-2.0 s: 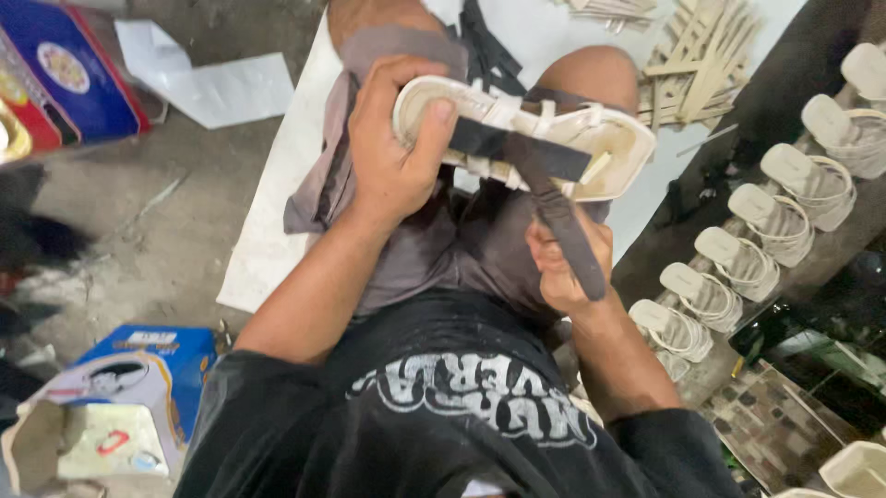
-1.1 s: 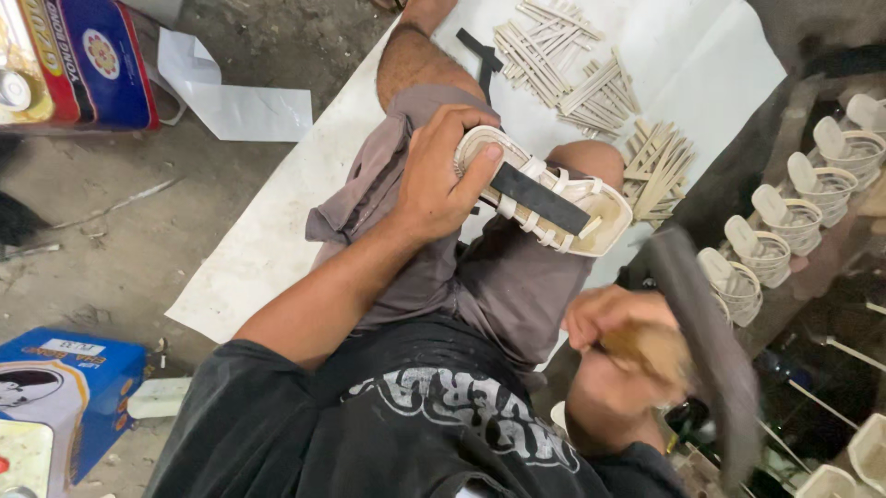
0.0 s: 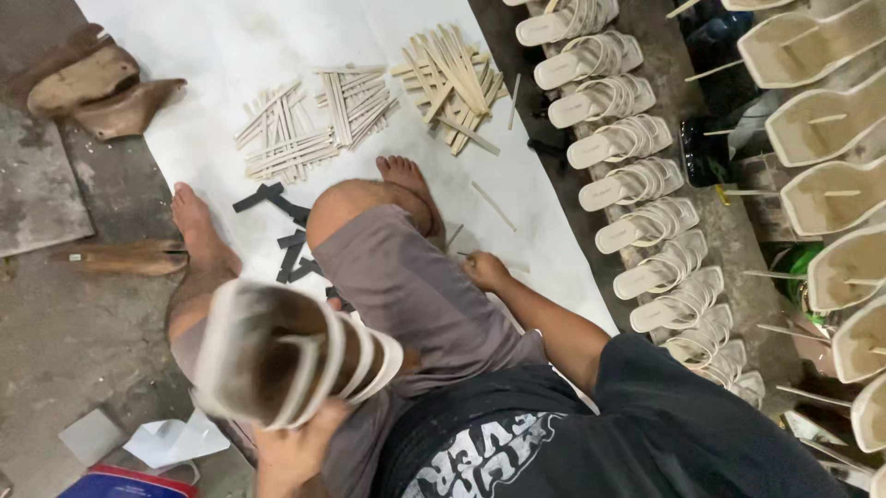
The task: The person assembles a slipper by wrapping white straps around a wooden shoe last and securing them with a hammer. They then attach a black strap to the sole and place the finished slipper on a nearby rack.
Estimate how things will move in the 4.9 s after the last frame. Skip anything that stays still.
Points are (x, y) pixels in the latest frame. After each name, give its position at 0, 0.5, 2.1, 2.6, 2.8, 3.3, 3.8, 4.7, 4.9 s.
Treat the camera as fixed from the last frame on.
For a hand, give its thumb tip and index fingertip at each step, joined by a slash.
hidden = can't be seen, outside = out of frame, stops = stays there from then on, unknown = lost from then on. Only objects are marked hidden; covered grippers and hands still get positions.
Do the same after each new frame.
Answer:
hammer: (457, 226) (491, 284) stops
white sandal with black sole strip: (298, 357) (221, 376) hidden hidden hidden hidden hidden hidden hidden
wooden shoe last: (302, 357) (244, 374) (447, 397) (450, 394) (435, 399) (363, 449) (325, 389) (361, 411) (359, 392)
white sandal sole with toe strap: hidden hidden hidden hidden (381, 139) (146, 477) (263, 383) (324, 365) (316, 342)
left hand: (346, 388)/(287, 297) (187, 455)/(231, 330) (420, 345)/(396, 319) (419, 333)/(397, 310) (385, 323)/(364, 293) outside/(132, 430) (248, 416)/(285, 354) (283, 402)/(359, 347) (340, 374)/(325, 347)
right hand: (448, 256)/(460, 255) (352, 410)/(315, 340) unknown

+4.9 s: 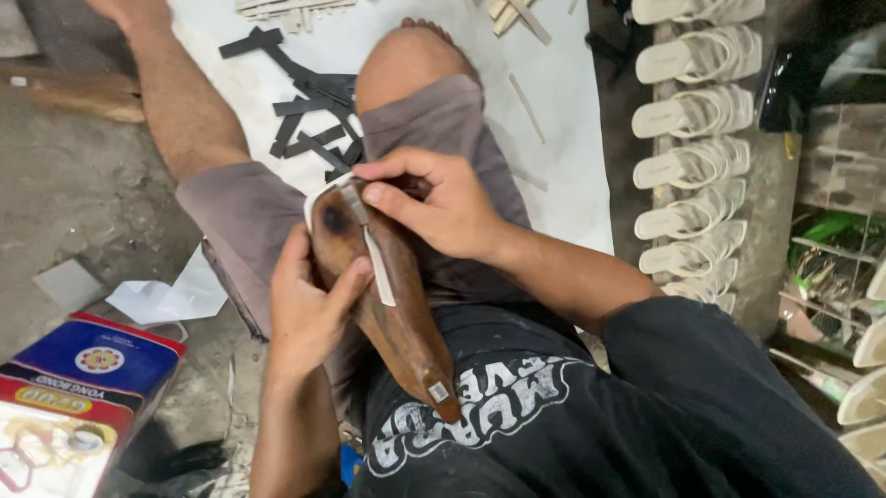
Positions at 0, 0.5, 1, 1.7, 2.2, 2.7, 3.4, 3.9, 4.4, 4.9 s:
wooden shoe last: (381, 290) (370, 261) (372, 257) (367, 221) (362, 292) (444, 244) (482, 248) (481, 258) (502, 269) (375, 244)
white sandal sole with toe strap: (332, 221) (365, 235) (371, 234) (344, 179) (338, 272) (414, 211) (448, 203) (453, 210) (482, 203) (339, 212)
wide white strap: hidden hidden hidden (535, 51) (395, 323) (467, 284) (467, 283) (469, 290) (513, 316) (415, 310)
left hand: (356, 265)/(338, 230) (329, 233)/(317, 205) (332, 225)/(327, 214) (348, 201)/(328, 168) (393, 326)/(315, 204) (423, 313)/(370, 277) (394, 309)/(399, 321) (401, 312)/(405, 322) (474, 309)/(493, 257) (446, 339)/(333, 248)
right hand: (377, 192)/(361, 173) (500, 33)/(499, 31) (510, 36)/(520, 29) (536, 75)/(534, 53) (420, 307)/(442, 267) (543, 237)/(520, 233) (532, 240)/(513, 233) (516, 256)/(470, 197) (516, 310)/(479, 240) (445, 305)/(473, 295)

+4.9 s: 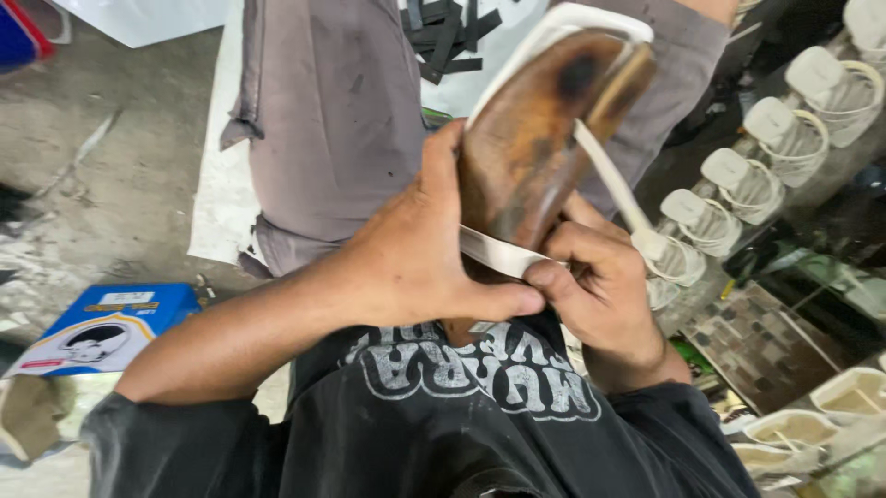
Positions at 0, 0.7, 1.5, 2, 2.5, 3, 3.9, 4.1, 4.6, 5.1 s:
wooden shoe last: (533, 166) (427, 166) (528, 186) (537, 205) (544, 232) (554, 249) (544, 256) (527, 247) (518, 244) (508, 202)
white sandal sole with toe strap: (515, 97) (489, 142) (530, 105) (574, 51) (524, 155) (542, 179) (525, 187) (511, 176) (505, 168) (501, 92)
wide white strap: (501, 255) (421, 245) (487, 276) (531, 276) (511, 288) (527, 293) (499, 306) (492, 307) (490, 302) (487, 263)
left hand: (521, 307)/(461, 123) (370, 273)/(410, 119) (508, 329)/(459, 137) (622, 222)/(595, 171) (510, 188)/(482, 171) (518, 202)/(520, 190) (577, 150)/(596, 135) (551, 141)/(563, 119) (487, 152)/(527, 79) (480, 179)/(456, 52)
right hand: (543, 276)/(555, 280) (491, 233)/(482, 231) (657, 159)/(639, 53) (621, 101)/(639, 29) (668, 148)/(690, 76) (713, 170)/(736, 97) (679, 194)/(705, 135) (656, 182)/(677, 131) (623, 168)/(635, 111) (604, 97)/(608, 33)

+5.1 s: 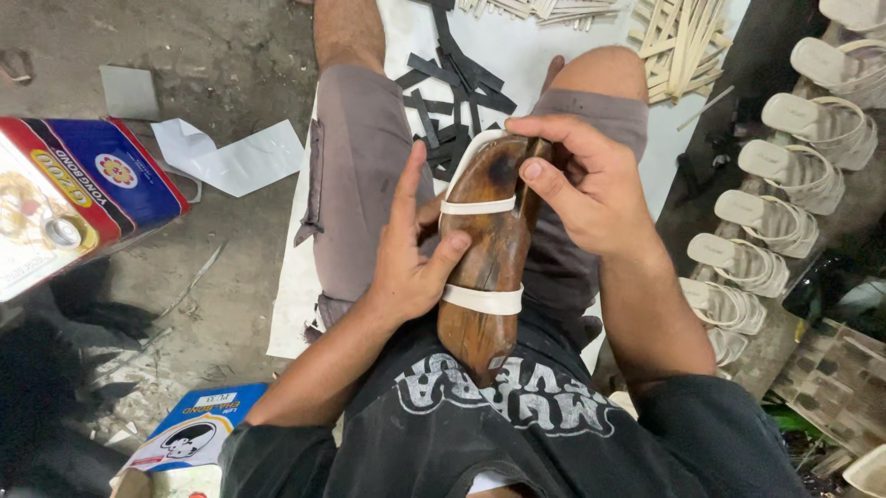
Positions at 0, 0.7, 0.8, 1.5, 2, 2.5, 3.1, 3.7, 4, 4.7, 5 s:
wooden shoe last: (487, 252) (495, 244) (496, 249) (437, 234) (445, 230) (521, 193) (520, 232) (508, 243) (515, 259) (551, 259) (591, 249)
white sandal sole with toe strap: (464, 180) (481, 163) (490, 158) (460, 210) (465, 232) (525, 126) (547, 169) (530, 188) (532, 203) (559, 194) (578, 185)
wide white strap: (482, 300) (487, 289) (491, 296) (436, 235) (447, 234) (524, 247) (523, 305) (522, 309) (533, 320) (556, 333) (575, 295)
thin white strap: hidden hidden (605, 208) (605, 208) (602, 202) (536, 228) (533, 246) (510, 254) (513, 273) (552, 286) (594, 243)
left hand: (461, 238)/(434, 164) (426, 217)/(507, 231) (444, 227)/(485, 203) (427, 183)/(418, 179) (437, 179)/(423, 179) (510, 173)/(496, 138) (510, 255)/(516, 149) (480, 259)/(494, 153) (483, 280)/(501, 182) (536, 290)/(557, 182) (590, 251)/(551, 164)
right hand: (532, 168)/(522, 131) (560, 148)/(534, 123) (552, 161)/(528, 133) (596, 206)/(594, 206) (605, 214)/(608, 213) (603, 193)/(600, 183) (574, 243)/(571, 230) (563, 232)/(553, 221) (569, 238)/(554, 227) (608, 244)/(584, 217) (671, 159)/(630, 137)

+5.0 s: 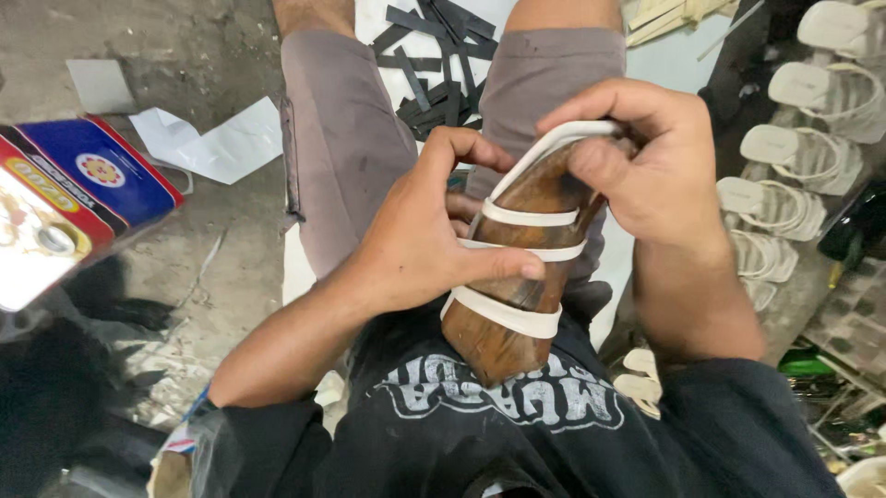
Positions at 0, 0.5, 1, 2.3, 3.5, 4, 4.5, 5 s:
wooden shoe last: (523, 263) (530, 274) (534, 303) (454, 142) (452, 139) (468, 120) (511, 143) (550, 148)
white sandal sole with toe strap: (505, 191) (519, 223) (538, 263) (452, 102) (451, 99) (451, 52) (477, 81) (517, 92)
wide white strap: (505, 315) (519, 300) (508, 337) (459, 176) (452, 169) (473, 158) (515, 195) (551, 203)
thin white strap: (533, 252) (535, 241) (554, 297) (447, 118) (443, 115) (456, 91) (499, 122) (542, 128)
thin white strap: hidden hidden hidden hidden (471, 35) outside (540, 162) (542, 170)
left hand: (519, 268)/(482, 164) (478, 223)/(476, 234) (514, 270)/(553, 226) (450, 147)/(446, 147) (438, 137)/(447, 145) (467, 126)/(457, 105) (498, 154)/(474, 105) (509, 168)/(481, 120)
right hand: (597, 162)/(568, 127) (633, 134)/(605, 144) (703, 202)/(637, 181) (482, 29)/(491, 28) (436, 26)/(441, 36) outside (552, 162)/(569, 146) (601, 174)/(622, 181)

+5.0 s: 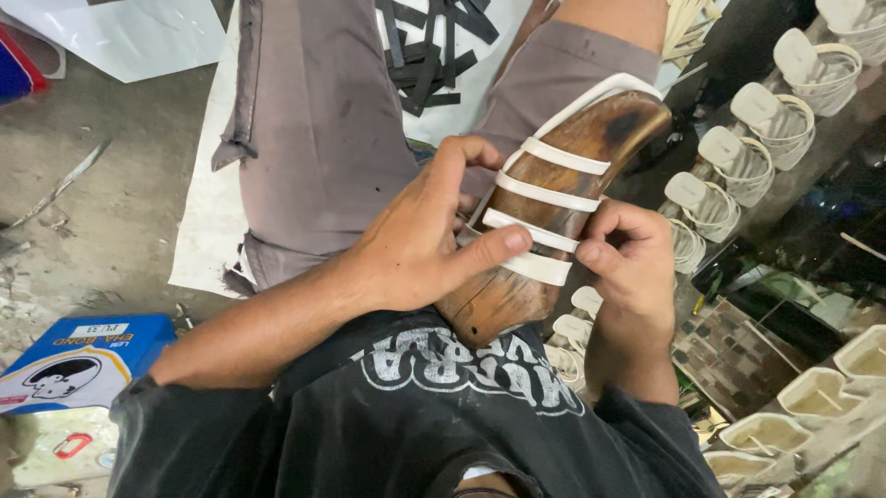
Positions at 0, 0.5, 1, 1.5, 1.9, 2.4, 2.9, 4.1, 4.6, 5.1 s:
wooden shoe last: (547, 214) (563, 257) (563, 276) (541, 193) (488, 182) (436, 194) (450, 204) (466, 124) (472, 155) (474, 137)
white sandal sole with toe strap: (533, 149) (564, 208) (578, 229) (530, 118) (539, 154) (476, 162) (485, 170) (511, 160) (489, 200) (501, 194)
wide white strap: (533, 267) (545, 284) (531, 305) (499, 283) (469, 263) (429, 252) (442, 260) (461, 138) (467, 160) (478, 155)
thin white strap: (547, 195) (587, 228) (582, 262) (533, 190) (492, 194) (443, 182) (454, 197) (496, 139) (487, 180) (513, 178)
thin white strap: (533, 232) (563, 256) (557, 284) (516, 221) (477, 233) (452, 224) (449, 233) (475, 152) (472, 181) (527, 146)
left hand: (514, 233)/(492, 166) (514, 223)/(496, 230) (518, 247)/(545, 227) (543, 273)/(494, 141) (461, 257)/(480, 116) (417, 220)/(443, 137) (431, 226)/(472, 171) (447, 205)/(387, 120) (444, 172)/(408, 106) (435, 158)/(405, 100)
right hand: (582, 252)/(591, 257) (625, 276)/(606, 259) (616, 294)/(586, 201) (550, 234)/(566, 244) (534, 227)/(527, 225) (527, 223)/(514, 219) (508, 220)/(498, 219) (522, 270)/(509, 254) (538, 221)/(536, 224) (478, 197)/(490, 210)

